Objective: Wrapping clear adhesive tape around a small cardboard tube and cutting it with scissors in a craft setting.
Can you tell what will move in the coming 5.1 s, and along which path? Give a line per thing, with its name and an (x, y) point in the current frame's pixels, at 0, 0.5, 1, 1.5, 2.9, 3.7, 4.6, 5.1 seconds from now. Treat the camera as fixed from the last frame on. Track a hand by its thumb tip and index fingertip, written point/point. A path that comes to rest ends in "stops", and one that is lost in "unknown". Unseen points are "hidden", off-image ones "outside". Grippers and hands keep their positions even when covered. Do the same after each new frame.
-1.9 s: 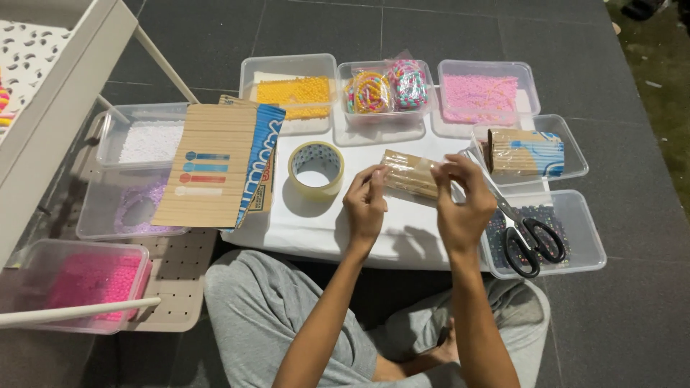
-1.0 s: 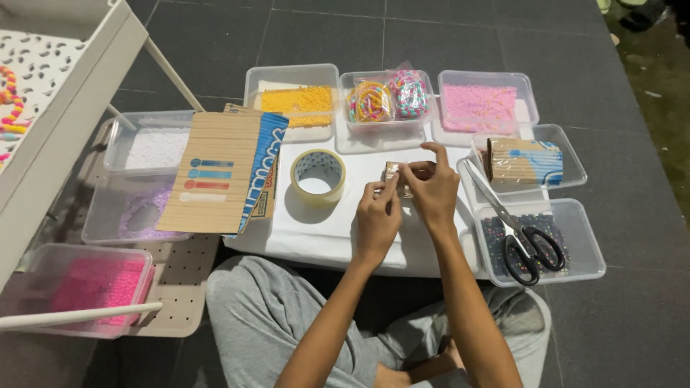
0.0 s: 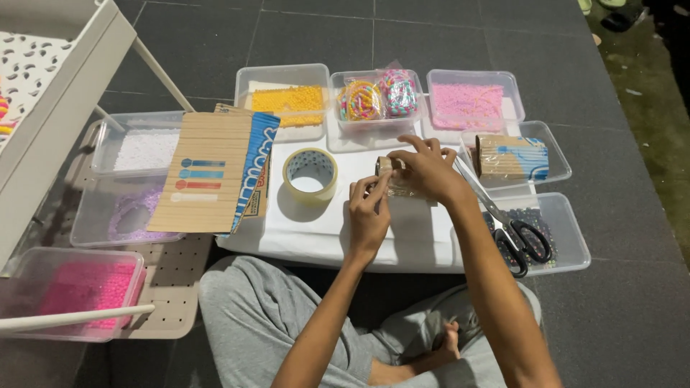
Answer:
roll of clear tape: (309, 176) (309, 176) (309, 176) (309, 176) (334, 171) (345, 176) (355, 181) (359, 187)
left hand: (387, 190)/(392, 169) (382, 185)/(374, 168) (396, 189)/(388, 192) (394, 193)/(384, 190) (342, 182)/(331, 176) (356, 189)/(349, 186) (364, 187)/(356, 195) (364, 192)/(358, 185)
right hand: (395, 174)/(390, 160) (390, 183)/(389, 169) (391, 191)/(393, 187) (389, 197)/(390, 189) (342, 176)/(356, 154) (355, 166)/(354, 153) (361, 184)/(358, 187) (369, 181)/(358, 181)

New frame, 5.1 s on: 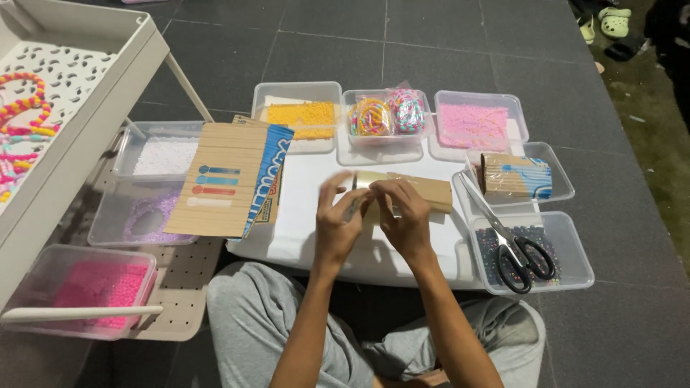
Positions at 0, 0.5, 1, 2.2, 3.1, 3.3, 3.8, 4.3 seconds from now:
roll of clear tape: (370, 194) (369, 202) (363, 202) (364, 202) (366, 198) (366, 202) (357, 199) (361, 210)
black-handled scissors: (502, 234) (502, 234) (502, 234) (502, 234) (509, 231) (507, 230) (429, 210) (419, 205)
left hand: (374, 199)/(369, 192) (366, 194)/(363, 179) (367, 197)/(364, 195) (371, 198)/(366, 194) (376, 195)/(373, 191) (375, 193)/(371, 190) (374, 188)/(368, 182) (375, 185)/(368, 180)
right hand: (379, 189)/(369, 188) (360, 202)/(401, 159) (348, 225)/(356, 223) (378, 245)/(381, 226) (513, 268)/(532, 235) (493, 273)/(524, 230) (438, 263)/(441, 204) (427, 258)/(428, 200)

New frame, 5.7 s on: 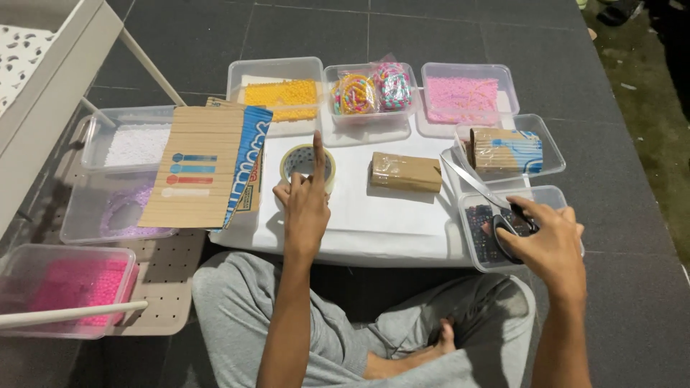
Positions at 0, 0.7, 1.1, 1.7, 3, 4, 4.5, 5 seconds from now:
left hand: (323, 194)/(320, 139) (398, 183)/(391, 170) (399, 190)/(391, 172) (379, 176)/(393, 180) (390, 185)/(365, 153) (385, 176)/(371, 153) (382, 174)/(377, 155) (381, 172)/(381, 164)
right hand: (496, 235)/(510, 201) (425, 198)/(430, 182) (398, 175)/(402, 170) (404, 173)/(407, 172) (391, 176)/(397, 170) (391, 194)/(386, 175) stops

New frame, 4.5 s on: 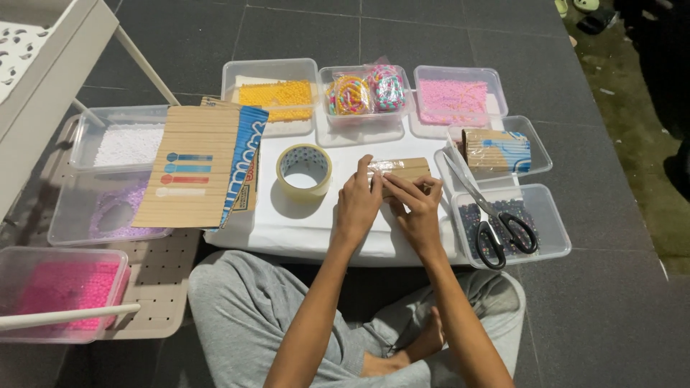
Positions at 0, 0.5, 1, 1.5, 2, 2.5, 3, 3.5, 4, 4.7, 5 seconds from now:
roll of clear tape: (304, 172) (304, 172) (304, 172) (304, 172) (304, 172) (337, 167) (332, 178) (331, 176) (334, 174) (339, 171) (337, 169)
left hand: (378, 176)/(373, 158) (377, 174)/(376, 166) (380, 173)/(376, 151) (384, 179)/(380, 157) (341, 191)/(322, 162) (326, 170)/(330, 170) (326, 157)/(326, 158) (336, 173)/(334, 181) (341, 157)/(336, 158) (346, 164)/(345, 164) (343, 163)/(343, 167)
right hand: (386, 196)/(381, 181) (389, 197)/(383, 181) (393, 196)/(386, 178) (391, 196)/(385, 173) (412, 208)/(398, 190) (332, 198)/(342, 202) (332, 211)/(334, 208) (334, 201)/(340, 205) (335, 196)/(342, 200) (348, 215)/(351, 194) (409, 231)/(403, 221)

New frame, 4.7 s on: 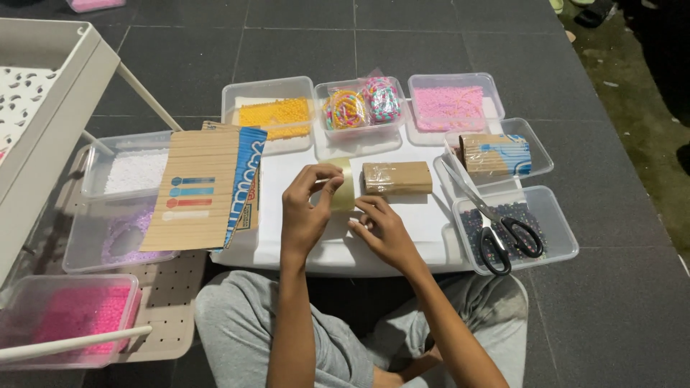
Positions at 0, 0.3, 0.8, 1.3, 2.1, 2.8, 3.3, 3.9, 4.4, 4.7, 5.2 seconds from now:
roll of clear tape: (337, 184) (336, 183) (342, 184) (337, 183) (351, 199) (347, 197) (293, 173) (302, 179) stops
black-handled scissors: (488, 216) (488, 216) (486, 215) (492, 206) (420, 195) (417, 189) (492, 202) (484, 219) stops
left hand: (344, 177)/(343, 177) (341, 176)/(341, 180) (348, 173)/(345, 170) (350, 167)/(347, 164) (359, 172)/(355, 172) (339, 152)/(314, 124) (314, 190)/(292, 135) (348, 178)/(325, 140) (400, 187)/(395, 178) (398, 188)/(393, 179) (396, 184)/(391, 170)
right hand: (350, 226)/(352, 205) (411, 239)/(404, 229) (486, 258)/(505, 221) (500, 245)/(521, 190) (444, 249)/(436, 189) (435, 215)/(423, 181) (488, 234)/(499, 196) (487, 255)/(503, 229) (432, 217)/(432, 201) (393, 192)/(399, 186) (403, 183)/(404, 182)

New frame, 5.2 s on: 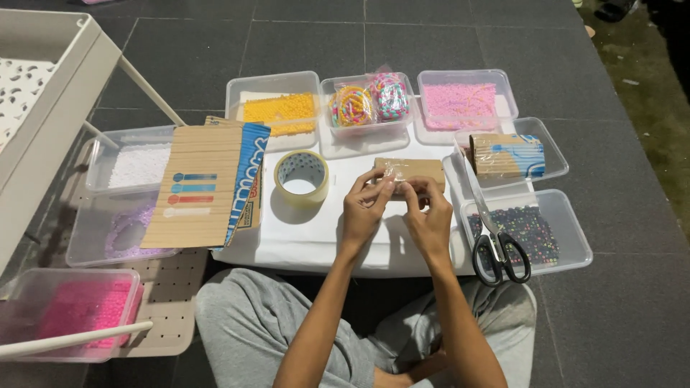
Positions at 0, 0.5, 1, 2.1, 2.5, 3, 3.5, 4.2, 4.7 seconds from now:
roll of clear tape: (301, 179) (301, 179) (301, 179) (301, 179) (301, 179) (301, 179) (301, 179) (294, 174) (342, 180)
left hand: (396, 185)/(391, 171) (378, 180)/(368, 162) (380, 193)/(379, 177) (378, 180)/(377, 191) (389, 184)/(375, 193) (384, 182)/(374, 193) (381, 174)/(374, 191) (320, 190)/(313, 184) (357, 188)/(328, 179)
right hand: (403, 184)/(404, 183) (422, 184)/(422, 185) (419, 186)/(419, 189) (395, 177)/(399, 178) (392, 180)/(397, 179) (394, 190)/(391, 178) (390, 193)/(387, 179) (387, 200)/(382, 189) (356, 214)/(354, 201)

